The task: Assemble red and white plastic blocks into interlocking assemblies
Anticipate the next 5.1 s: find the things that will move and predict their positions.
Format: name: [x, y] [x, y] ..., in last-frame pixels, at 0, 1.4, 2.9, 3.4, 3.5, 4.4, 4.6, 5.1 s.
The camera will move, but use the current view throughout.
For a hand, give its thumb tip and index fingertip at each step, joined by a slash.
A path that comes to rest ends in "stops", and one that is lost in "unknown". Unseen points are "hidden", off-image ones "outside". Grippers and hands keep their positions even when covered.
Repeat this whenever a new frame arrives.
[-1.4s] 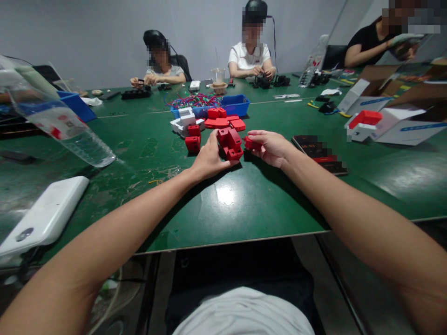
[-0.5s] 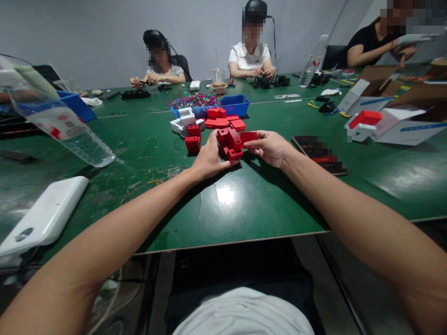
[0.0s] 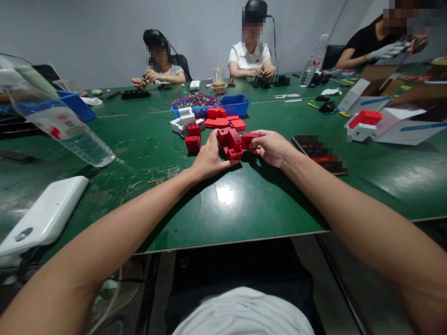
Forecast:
right hand: [250, 148]/[248, 137] [243, 145]/[251, 134] [245, 148]/[238, 137] [241, 140]/[242, 130] [244, 133]/[244, 131] [241, 139]/[245, 136] [240, 141]/[246, 135] [239, 145]/[246, 138]

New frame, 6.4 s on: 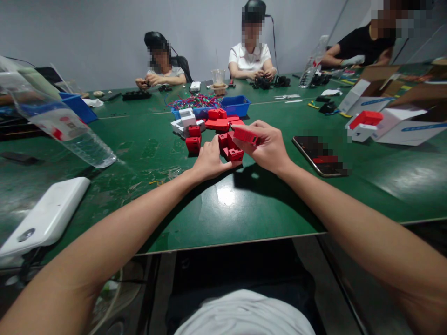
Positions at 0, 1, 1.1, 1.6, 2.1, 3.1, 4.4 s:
small flat red plastic piece: [247, 137] [233, 146] [230, 148] [229, 149] [232, 143] [234, 145] [236, 142]
left hand: [239, 164]/[224, 139] [239, 165]/[230, 130] [239, 166]/[232, 131] [239, 165]/[232, 132] [239, 166]/[229, 133] [237, 165]/[229, 131] [243, 170]/[234, 137]
right hand: [236, 141]/[231, 133] [222, 155]/[225, 143] [223, 152]/[226, 143] [228, 156]/[224, 151] [231, 153]/[220, 137] [221, 159]/[230, 140] [236, 166]/[228, 137]

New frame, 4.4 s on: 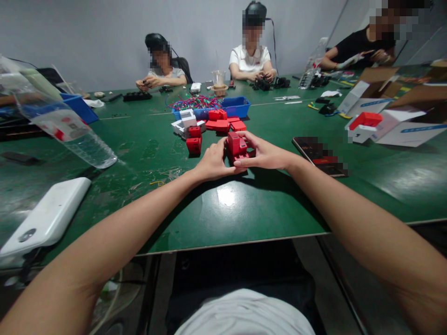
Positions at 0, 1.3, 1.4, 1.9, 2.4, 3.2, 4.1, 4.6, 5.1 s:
left hand: [243, 171]/[234, 138] [238, 151]/[233, 134] [238, 151]/[234, 134] [238, 151]/[234, 132] [238, 150]/[234, 133] [237, 149]/[233, 134] [221, 131]/[223, 134] [234, 142]/[229, 132] [234, 144]/[229, 133]

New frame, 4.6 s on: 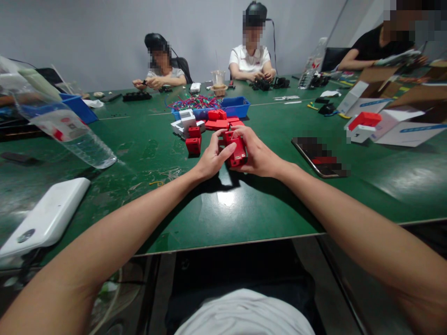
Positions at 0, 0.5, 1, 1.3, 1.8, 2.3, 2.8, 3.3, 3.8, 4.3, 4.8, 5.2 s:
large red plastic housing block: [235, 154] [235, 154] [235, 153] [236, 153] [233, 150] [233, 148] [234, 149] [235, 156] [234, 157] [229, 147] [234, 149] [234, 150]
small flat red plastic piece: [237, 147] [237, 147] [238, 147] [238, 147] [235, 143] [233, 139] [236, 144] [238, 150] [237, 152] [232, 141] [236, 141] [236, 141]
left hand: [233, 142]/[228, 132] [234, 145]/[229, 133] [234, 144]/[228, 133] [234, 144]/[228, 133] [235, 142]/[224, 133] [237, 145]/[221, 132] [232, 141]/[227, 139] [238, 145]/[231, 140] [237, 146]/[230, 141] [227, 142]/[219, 134] [239, 156]/[229, 135] [239, 157]/[235, 141]
right hand: [233, 169]/[228, 138] [234, 168]/[228, 139] [234, 167]/[229, 139] [234, 168]/[228, 138] [229, 166]/[226, 132] [234, 162]/[230, 136] [245, 156]/[233, 145] [242, 148]/[232, 143] [242, 147]/[229, 144] [237, 137]/[234, 133] [231, 150]/[231, 135] [231, 150]/[231, 135]

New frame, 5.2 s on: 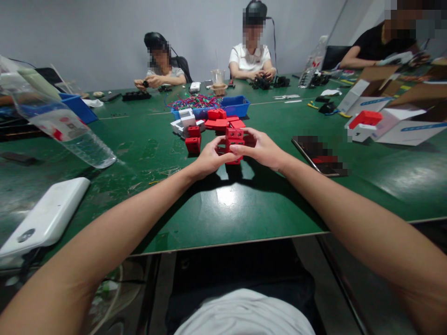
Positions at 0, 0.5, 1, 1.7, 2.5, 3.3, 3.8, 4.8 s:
left hand: [239, 156]/[235, 140] [239, 157]/[235, 141] [243, 159]/[237, 145] [243, 160]/[238, 145] [243, 159]/[237, 148] [241, 159]/[236, 149] [241, 159]/[236, 149] [245, 167]/[235, 151]
right hand: [231, 149]/[230, 134] [230, 149]/[229, 136] [229, 149]/[231, 134] [230, 149]/[230, 136] [230, 148]/[232, 137] [230, 148]/[229, 139] [229, 147]/[230, 139] [227, 154]/[228, 145]

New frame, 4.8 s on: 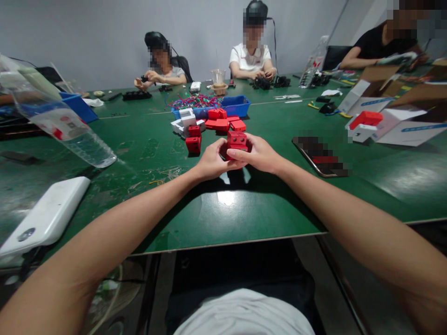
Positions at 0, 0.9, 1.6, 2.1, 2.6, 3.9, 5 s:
left hand: [246, 166]/[235, 150] [246, 167]/[236, 151] [246, 163]/[238, 150] [248, 166]/[241, 150] [246, 162]/[237, 151] [246, 155]/[239, 151] [241, 145]/[237, 154]
right hand: [227, 153]/[228, 145] [228, 153]/[230, 147] [228, 147]/[228, 141] [228, 148]/[231, 146] [229, 146]/[228, 145] [242, 125]/[233, 145] [237, 129]/[230, 145]

